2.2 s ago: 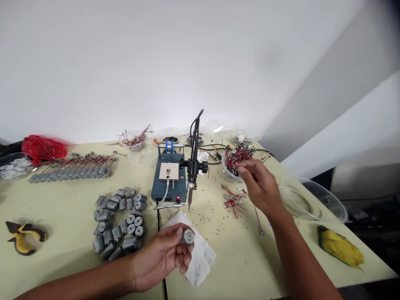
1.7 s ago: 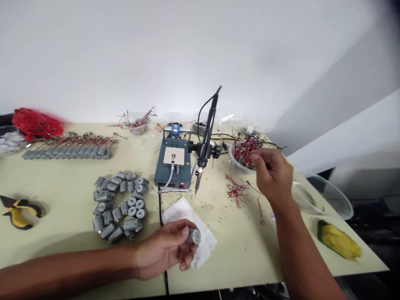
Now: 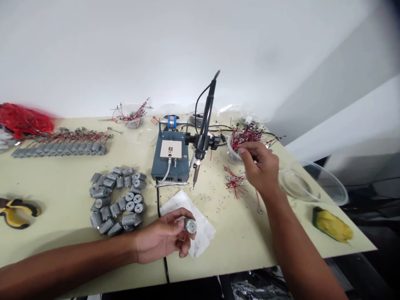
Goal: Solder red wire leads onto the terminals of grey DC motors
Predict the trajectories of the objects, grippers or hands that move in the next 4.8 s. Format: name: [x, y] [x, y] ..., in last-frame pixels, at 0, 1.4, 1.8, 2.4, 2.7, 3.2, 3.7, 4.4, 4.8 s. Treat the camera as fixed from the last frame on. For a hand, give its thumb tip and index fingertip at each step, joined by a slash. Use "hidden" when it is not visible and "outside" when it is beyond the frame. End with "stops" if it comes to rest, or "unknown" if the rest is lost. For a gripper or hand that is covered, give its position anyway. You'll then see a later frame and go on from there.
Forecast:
grey DC motor: [189, 225] [189, 229] [189, 228] [188, 226] [189, 226] [189, 224] [194, 224] [194, 222] [189, 201]
red wire lead: hidden hidden hidden hidden hidden hidden hidden [223, 164] [216, 181]
left hand: [185, 222]/[191, 222] [182, 221]/[191, 226] [183, 220]/[191, 224] [181, 220]/[190, 224] [183, 218]/[189, 225] [184, 218]/[190, 224] [191, 213]/[193, 222] [192, 214]/[204, 227] [182, 192]/[191, 205]

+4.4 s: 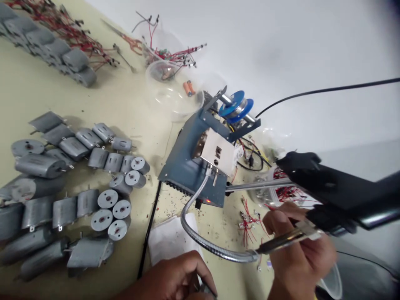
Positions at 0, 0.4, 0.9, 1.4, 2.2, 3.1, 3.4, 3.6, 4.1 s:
grey DC motor: [203, 289] [217, 259] [221, 241] [223, 245] [228, 250] [227, 251] [228, 252] [229, 251] [235, 243]
red wire lead: [270, 208] [263, 238] [257, 254] [257, 251] [262, 253] [267, 257] [267, 255] [267, 253] [272, 253]
left hand: [217, 292]/[211, 295] [218, 244]/[207, 255] [225, 236]/[208, 234] [231, 245]/[211, 242] [233, 250]/[217, 249] [233, 250]/[215, 253] [235, 251]/[218, 257] [238, 249]/[218, 253] [251, 250]/[223, 241]
right hand: [272, 215]/[272, 214] [259, 232]/[260, 236] [250, 242]/[266, 264] [238, 242]/[251, 256] [237, 241]/[250, 255] [242, 245]/[256, 262] [240, 244]/[255, 261] [240, 241]/[253, 256] [244, 240]/[256, 248]

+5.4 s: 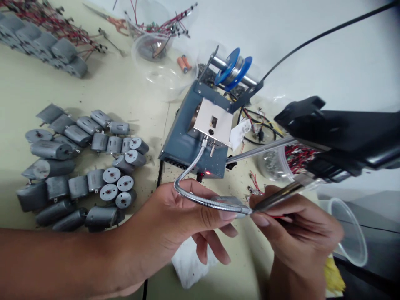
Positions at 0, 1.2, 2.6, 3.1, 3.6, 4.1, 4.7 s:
left hand: [250, 214]/[221, 208] [251, 208]/[222, 205] [240, 210]/[216, 206] [253, 210]/[226, 204] [249, 213]/[225, 205] [241, 216]/[221, 206] [233, 208]/[217, 205]

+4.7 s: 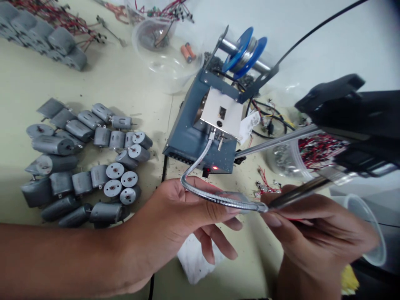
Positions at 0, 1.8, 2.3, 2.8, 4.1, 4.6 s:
red wire lead: [291, 220] hidden hidden hidden [269, 213] [251, 201]
black wire lead: hidden [346, 154] outside outside [282, 206] [291, 200]
right hand: [257, 206]/[270, 211] [365, 149]/[359, 155] outside unknown

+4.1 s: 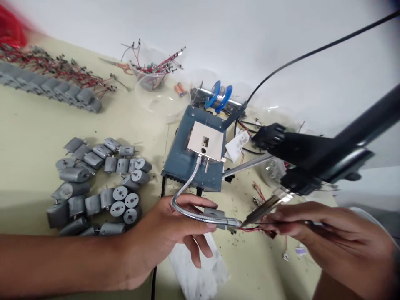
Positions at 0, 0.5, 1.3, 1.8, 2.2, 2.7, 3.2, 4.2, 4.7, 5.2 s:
red wire lead: [249, 229] [233, 218] [230, 218] [228, 218] [230, 217] hidden hidden hidden hidden hidden
black wire lead: [269, 223] [272, 216] [273, 220] [273, 221] [274, 221] [279, 223] [285, 225] [291, 228] stops
left hand: [228, 231]/[218, 211] [231, 231]/[215, 215] [231, 245]/[212, 216] [229, 235]/[210, 217] [232, 238]/[212, 214] [239, 251]/[219, 209] [246, 264]/[227, 212] [247, 262]/[229, 214] [250, 262]/[228, 216] [230, 251]/[228, 214]
right hand: [271, 218]/[279, 220] [252, 216]/[254, 216] [246, 221]/[248, 218] [242, 217]/[249, 218] [244, 215]/[247, 220] [249, 217]/[251, 221] [256, 218]/[256, 219] [256, 221]/[261, 224] [257, 222]/[264, 224] unknown

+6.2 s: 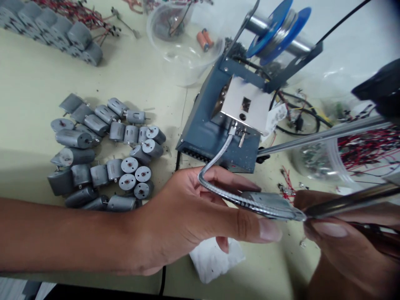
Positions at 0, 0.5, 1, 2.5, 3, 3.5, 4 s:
grey DC motor: [266, 204] [260, 203] [256, 204] [262, 205] [258, 206] stops
black wire lead: [355, 224] [354, 224] [353, 224] hidden [355, 226] [350, 229] [355, 233]
left hand: [272, 247]/[272, 205] [270, 247]/[270, 200] [296, 267]/[257, 198] [266, 237]/[262, 201] [261, 235]/[254, 199] [271, 250]/[250, 200] [294, 260]/[255, 201]

